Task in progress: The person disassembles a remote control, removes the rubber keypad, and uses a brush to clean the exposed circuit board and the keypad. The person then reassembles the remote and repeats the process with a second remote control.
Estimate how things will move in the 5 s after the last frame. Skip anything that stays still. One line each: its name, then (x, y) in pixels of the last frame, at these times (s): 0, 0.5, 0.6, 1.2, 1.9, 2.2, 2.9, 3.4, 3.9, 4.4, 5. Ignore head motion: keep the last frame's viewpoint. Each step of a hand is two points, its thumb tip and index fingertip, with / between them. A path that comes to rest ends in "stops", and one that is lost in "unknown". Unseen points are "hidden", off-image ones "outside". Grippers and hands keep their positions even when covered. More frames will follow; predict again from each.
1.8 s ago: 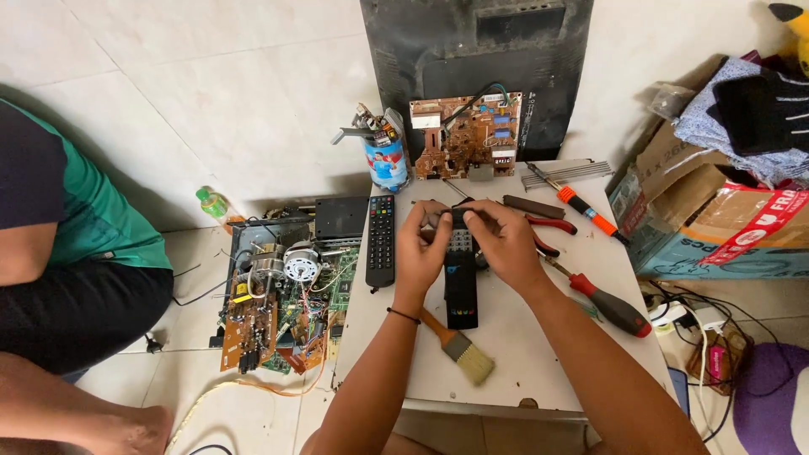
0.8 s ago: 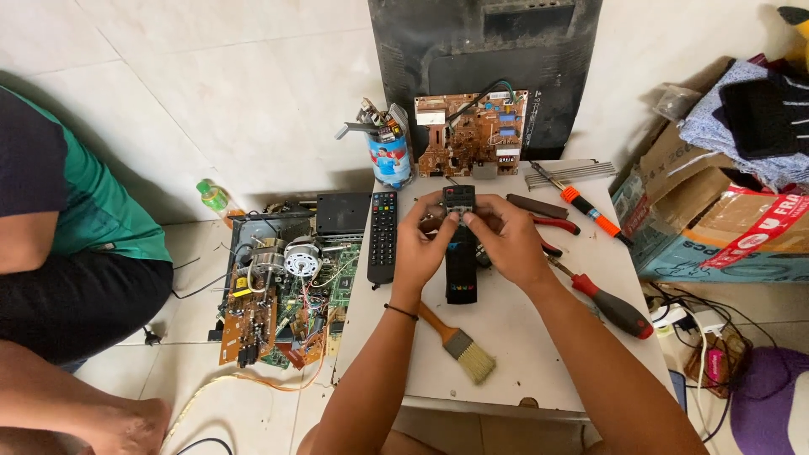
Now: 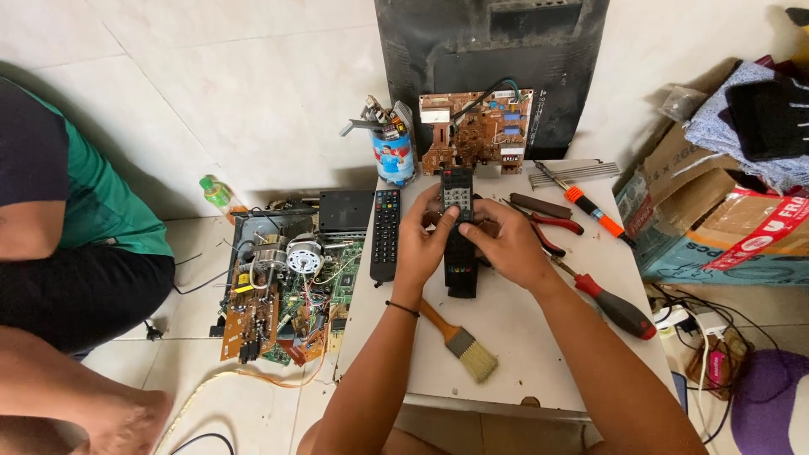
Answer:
black remote front shell with keypad: (459, 224) (459, 215) (462, 212) (459, 201) (462, 192) (462, 187) (461, 194) (463, 206) (464, 222) (467, 237) (474, 243)
left hand: (452, 207)/(439, 186) (451, 210)/(441, 189) (456, 208)/(445, 187) (459, 215)/(440, 186) (459, 226)/(443, 187) (456, 224)/(446, 186) (454, 216)/(446, 191) (453, 206)/(453, 209) (450, 205)/(455, 208) (457, 210)/(460, 205) (472, 216)/(476, 212)
right hand: (464, 226)/(459, 213) (465, 230)/(458, 209) (467, 227)/(461, 207) (463, 229)/(460, 204) (464, 232)/(459, 195) (467, 233)/(466, 196) (469, 216)/(468, 206) (469, 213)/(469, 202) (470, 213)/(467, 211) (472, 209)/(470, 210) (495, 194)/(492, 182)

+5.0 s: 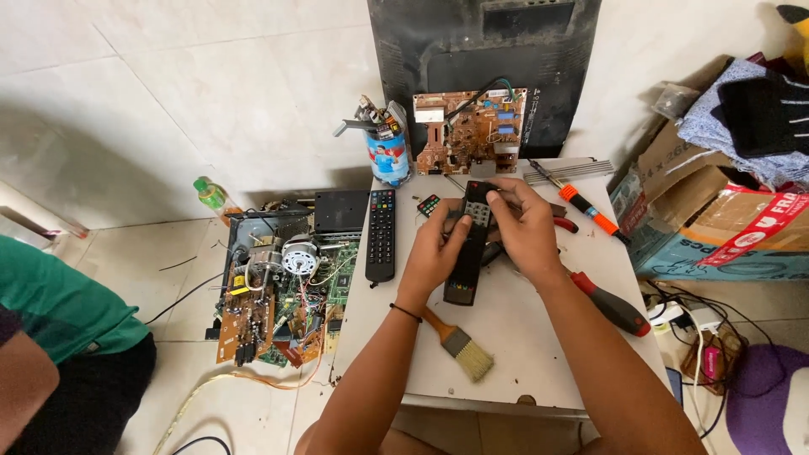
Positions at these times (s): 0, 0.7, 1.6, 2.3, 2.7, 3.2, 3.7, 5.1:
black remote front shell with keypad: (470, 243) (463, 237) (463, 242) (458, 235) (452, 234) (445, 231) (443, 227) (431, 218)
left hand: (469, 215)/(472, 211) (454, 208)/(458, 189) (461, 216)/(453, 183) (446, 206)/(442, 171) (439, 201)/(429, 164) (435, 190)/(440, 214) (420, 192)/(423, 185) (402, 193)/(402, 183)
right hand: (491, 193)/(488, 181) (473, 211)/(455, 189) (474, 219)/(455, 183) (466, 220)/(450, 185) (455, 229)/(451, 201) (456, 228)/(451, 215) (457, 228)/(447, 232) (458, 230)/(451, 232)

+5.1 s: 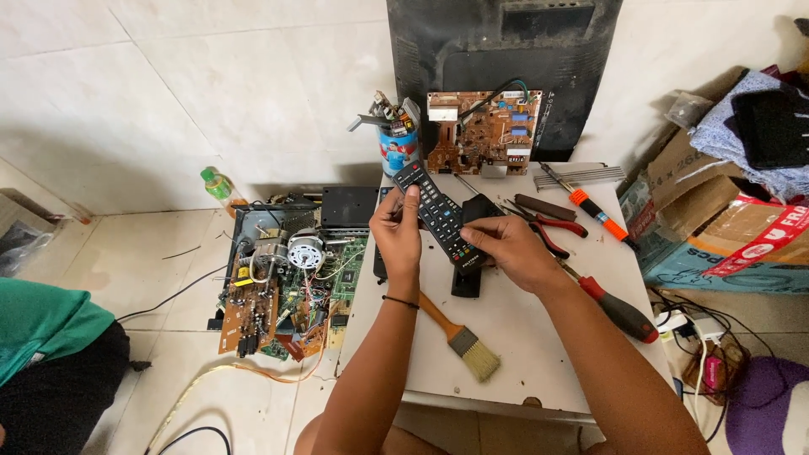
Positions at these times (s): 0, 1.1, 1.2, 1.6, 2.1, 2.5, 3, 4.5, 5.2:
black remote front shell with keypad: (440, 217) (441, 217) (441, 217) (439, 214) (435, 212) (432, 211) (432, 211) (452, 211) (521, 173)
black remote back shell with circuit board: (471, 255) (471, 255) (471, 255) (471, 255) (471, 255) (471, 255) (471, 255) (471, 255) (475, 239)
left hand: (412, 191)/(412, 182) (409, 193)/(409, 181) (409, 192)/(409, 181) (409, 190)/(409, 179) (405, 188)/(410, 179) (404, 187)/(410, 182) (403, 187)/(410, 183) (432, 197)/(440, 202) (493, 263)/(456, 211)
right hand: (466, 231)/(459, 232) (462, 225)/(453, 240) (463, 223)/(453, 238) (458, 228)/(452, 241) (464, 224)/(453, 235) (465, 225)/(457, 226) (462, 225)/(454, 218) (457, 232)/(466, 199) (501, 195)/(533, 166)

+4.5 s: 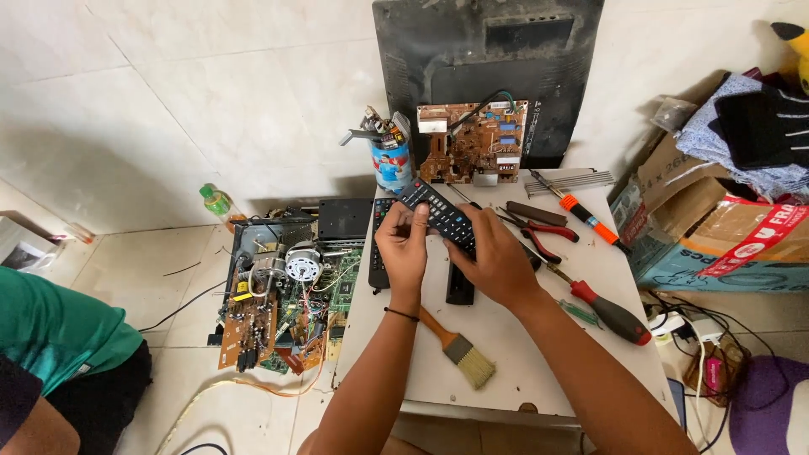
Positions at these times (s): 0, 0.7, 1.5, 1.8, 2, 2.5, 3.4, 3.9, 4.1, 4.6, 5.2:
black remote front shell with keypad: (444, 219) (509, 179) (484, 192) (447, 216) (441, 220) (439, 221) (434, 223) (438, 221) (441, 222) (437, 231) (435, 234)
black remote back shell with circuit board: (463, 268) (468, 246) (426, 220) (423, 223) (428, 229) (434, 226) (432, 227) (434, 225) (435, 223) (428, 231) (429, 234)
left hand: (423, 206)/(431, 211) (487, 269)/(449, 218) (431, 207)/(434, 197) (411, 204)/(405, 197) (411, 207)/(412, 197) (426, 197)/(412, 197) (434, 212)/(427, 194) (446, 211)/(422, 183) (447, 215)/(448, 191) (435, 227)/(433, 199) (437, 236)/(434, 205)
right hand: (449, 239)/(456, 207) (491, 202)/(521, 172) (465, 218)/(489, 187) (442, 242)/(460, 207) (438, 242)/(455, 208) (438, 244)/(450, 210) (437, 250)/(447, 221) (443, 247)/(447, 217) (444, 242)/(446, 217) (438, 248)/(443, 221) (439, 251)/(445, 226)

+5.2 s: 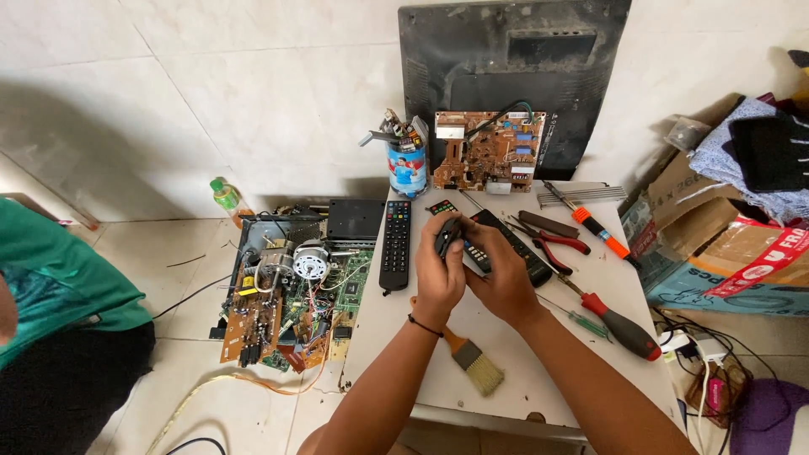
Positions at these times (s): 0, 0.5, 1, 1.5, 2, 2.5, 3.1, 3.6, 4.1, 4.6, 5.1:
black remote front shell with keypad: (451, 240) (447, 240) (444, 240) (440, 247) (438, 245) (446, 246) (428, 242) (404, 256) (408, 251) (427, 246) (442, 255)
black remote back shell with circuit board: (446, 240) (444, 240) (440, 240) (436, 247) (434, 245) (442, 246) (425, 247) (404, 255) (410, 247) (427, 248) (442, 258)
left hand: (455, 242)/(452, 211) (447, 240)/(455, 215) (435, 232)/(450, 216) (425, 227)/(445, 220) (436, 219)/(448, 222) (429, 223)/(450, 214) (368, 215)/(393, 202) (344, 223)/(371, 224) (351, 222)/(378, 220) (408, 206)/(421, 214) (428, 209)/(439, 222)
right hand: (453, 257)/(461, 233) (449, 258)/(459, 233) (446, 261)/(456, 233) (442, 271)/(453, 235) (433, 273)/(449, 232) (438, 274)/(459, 230) (450, 265)/(441, 253) (429, 288)/(424, 260) (432, 276)/(429, 252) (452, 258)/(443, 253) (457, 248)/(447, 263)

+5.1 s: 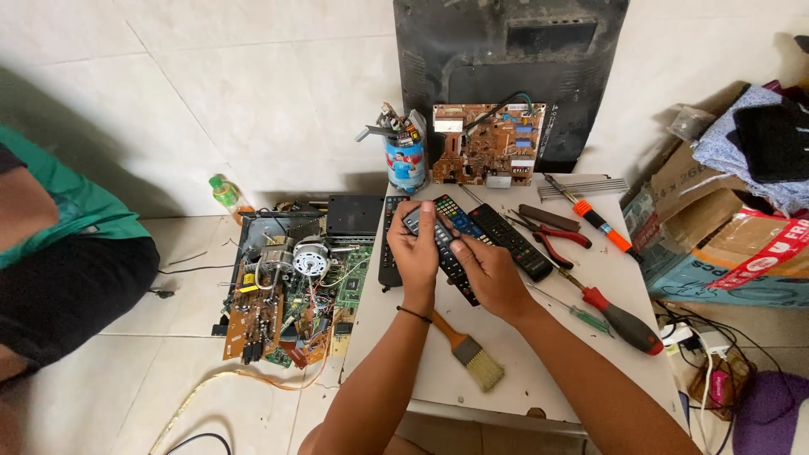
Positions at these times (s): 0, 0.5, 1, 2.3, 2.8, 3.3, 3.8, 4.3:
black remote front shell with keypad: (444, 250) (472, 252) (470, 233) (439, 229) (444, 225) (431, 224) (434, 209) (427, 224)
black remote back shell with circuit board: (444, 253) (474, 254) (470, 231) (439, 226) (444, 222) (431, 223) (433, 213) (430, 222)
left hand: (429, 204)/(441, 217) (431, 205)/(451, 185) (450, 211)/(461, 198) (381, 205)/(398, 198) (424, 201)/(406, 192) (400, 202)/(399, 196) (425, 202)/(428, 185) (391, 206)/(424, 209)
right hand: (460, 243)/(449, 258) (480, 228)/(464, 255) (476, 239)/(468, 220) (468, 248)/(467, 228) (470, 242)/(469, 220) (463, 251)/(462, 221) (461, 250)/(464, 231) (455, 262)/(451, 236)

